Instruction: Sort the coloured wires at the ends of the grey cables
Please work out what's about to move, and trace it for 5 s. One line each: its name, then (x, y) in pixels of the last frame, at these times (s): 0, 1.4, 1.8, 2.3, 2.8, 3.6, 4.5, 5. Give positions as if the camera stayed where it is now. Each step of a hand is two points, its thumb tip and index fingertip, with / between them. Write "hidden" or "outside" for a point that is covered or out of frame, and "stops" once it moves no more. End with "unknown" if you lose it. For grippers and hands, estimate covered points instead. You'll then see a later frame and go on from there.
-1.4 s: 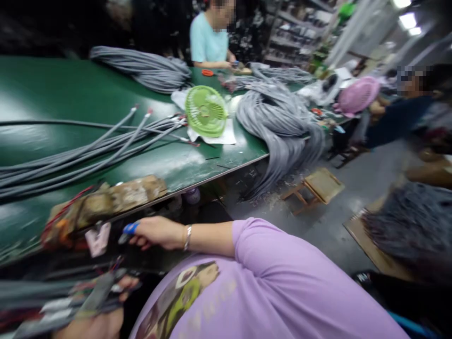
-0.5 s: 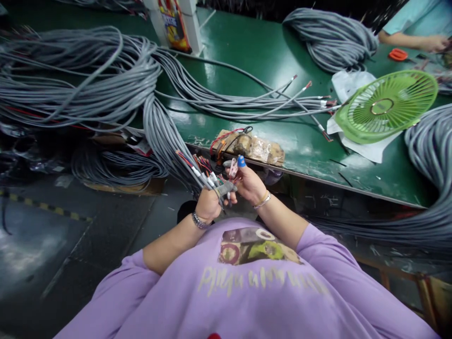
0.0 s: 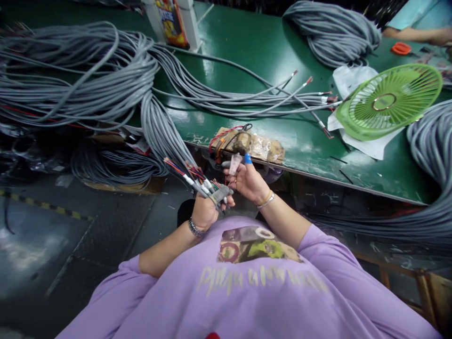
right hand: (242, 153)/(230, 167) (231, 182)/(233, 185) (230, 183)/(233, 187) (227, 186)/(230, 187) (242, 159)/(235, 173) (244, 150)/(230, 164) (242, 149)/(230, 164) (236, 176)/(233, 182)

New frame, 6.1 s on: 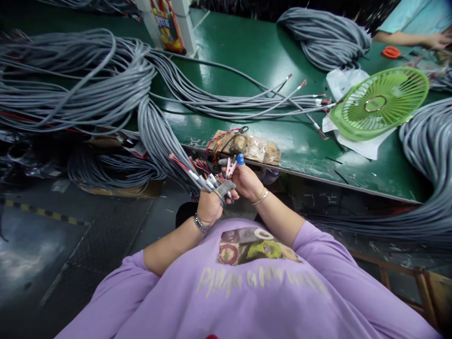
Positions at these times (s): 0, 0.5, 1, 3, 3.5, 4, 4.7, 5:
bundle of grey cables with coloured wire ends: (160, 142) (161, 143) (161, 148) (171, 169) (173, 166) (168, 168) (159, 151) (161, 147)
left hand: (233, 183)/(232, 187) (231, 186)/(231, 191) (227, 194)/(226, 188) unknown
right hand: (240, 151)/(226, 168) (247, 152)/(231, 168) (251, 176)/(245, 181) (236, 204)/(236, 201) (237, 202)/(237, 199) (229, 223)/(230, 215) (214, 204)/(217, 198) (219, 201)/(223, 199)

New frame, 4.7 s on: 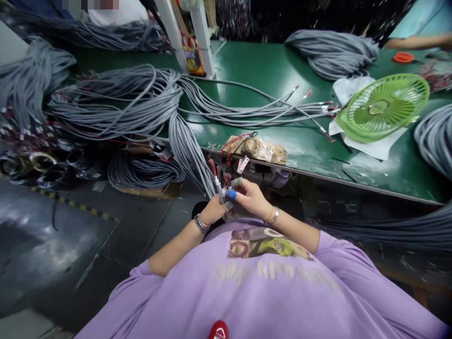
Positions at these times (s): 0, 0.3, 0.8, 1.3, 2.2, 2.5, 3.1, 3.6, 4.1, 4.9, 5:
left hand: (238, 205)/(235, 205) (229, 196)/(232, 196) (237, 191)/(238, 194) (239, 192)/(234, 199) (237, 189)/(233, 197) (235, 189)/(231, 193) (238, 192)/(233, 195) (232, 187)/(230, 192) (235, 191)/(233, 195) stops
right hand: (227, 194)/(230, 190) (232, 194)/(235, 193) (236, 193)/(236, 191) (231, 186)/(236, 186) (234, 184)/(239, 186) (235, 183)/(238, 187) (234, 187)/(237, 188) (234, 187)/(237, 187) (236, 187)/(239, 188) (229, 185)/(235, 188) (229, 183)/(236, 188)

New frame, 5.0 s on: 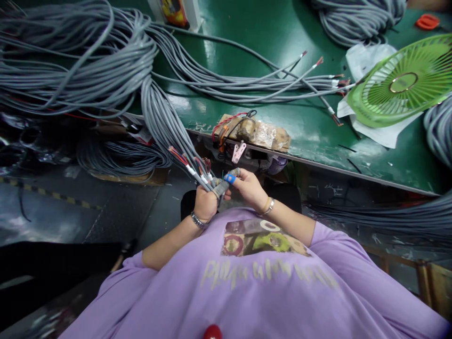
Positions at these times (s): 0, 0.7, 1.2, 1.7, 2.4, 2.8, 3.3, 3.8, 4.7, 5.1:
left hand: (228, 182)/(225, 188) (225, 180)/(223, 185) (224, 180)/(222, 182) (224, 180)/(222, 184) (223, 180)/(220, 184) (229, 178)/(224, 183) (238, 170)/(232, 176) (238, 173)/(233, 179) (234, 170)/(230, 176) (233, 170)/(230, 175)
right hand: (222, 175)/(230, 179) (224, 179)/(228, 178) (228, 184)/(234, 185) (224, 179)/(230, 179) (241, 172)/(245, 172) (249, 146)/(239, 160) (247, 137)/(232, 150) (250, 138)/(233, 151) (241, 146)/(237, 157) (244, 145)/(241, 156)

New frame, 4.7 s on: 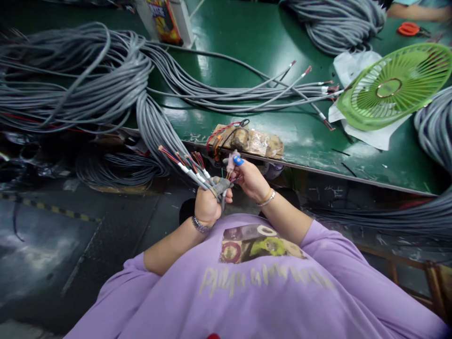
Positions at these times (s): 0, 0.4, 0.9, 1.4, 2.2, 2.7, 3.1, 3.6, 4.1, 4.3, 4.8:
right hand: (234, 156)/(231, 167) (238, 155)/(236, 165) (239, 145)/(228, 159) (237, 164)/(227, 179) (224, 183)/(230, 185) (247, 151)/(236, 168) (238, 147)/(228, 160) (242, 146)/(230, 160) (236, 153)/(230, 165) (237, 151)/(230, 166) (239, 146)/(224, 161)

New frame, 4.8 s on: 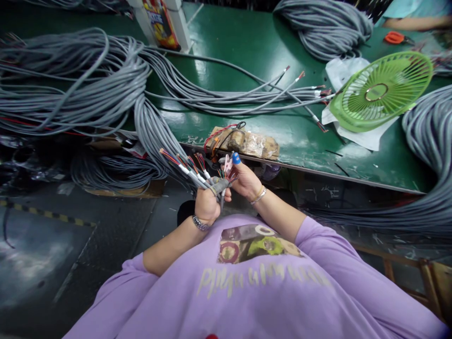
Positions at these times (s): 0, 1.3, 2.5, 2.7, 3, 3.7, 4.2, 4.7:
left hand: (227, 179)/(223, 185) (224, 177)/(222, 183) (235, 196)/(231, 197) (230, 187)/(227, 191) (235, 196)/(230, 197) (220, 187)/(219, 191) (225, 185)/(225, 190) (225, 181)/(223, 186)
right hand: (236, 147)/(222, 162) (237, 148)/(226, 162) (229, 186)/(230, 188) (234, 182)/(238, 184) (226, 188)/(232, 189) (224, 185)/(229, 186) (236, 150)/(227, 166) (233, 155)/(233, 167)

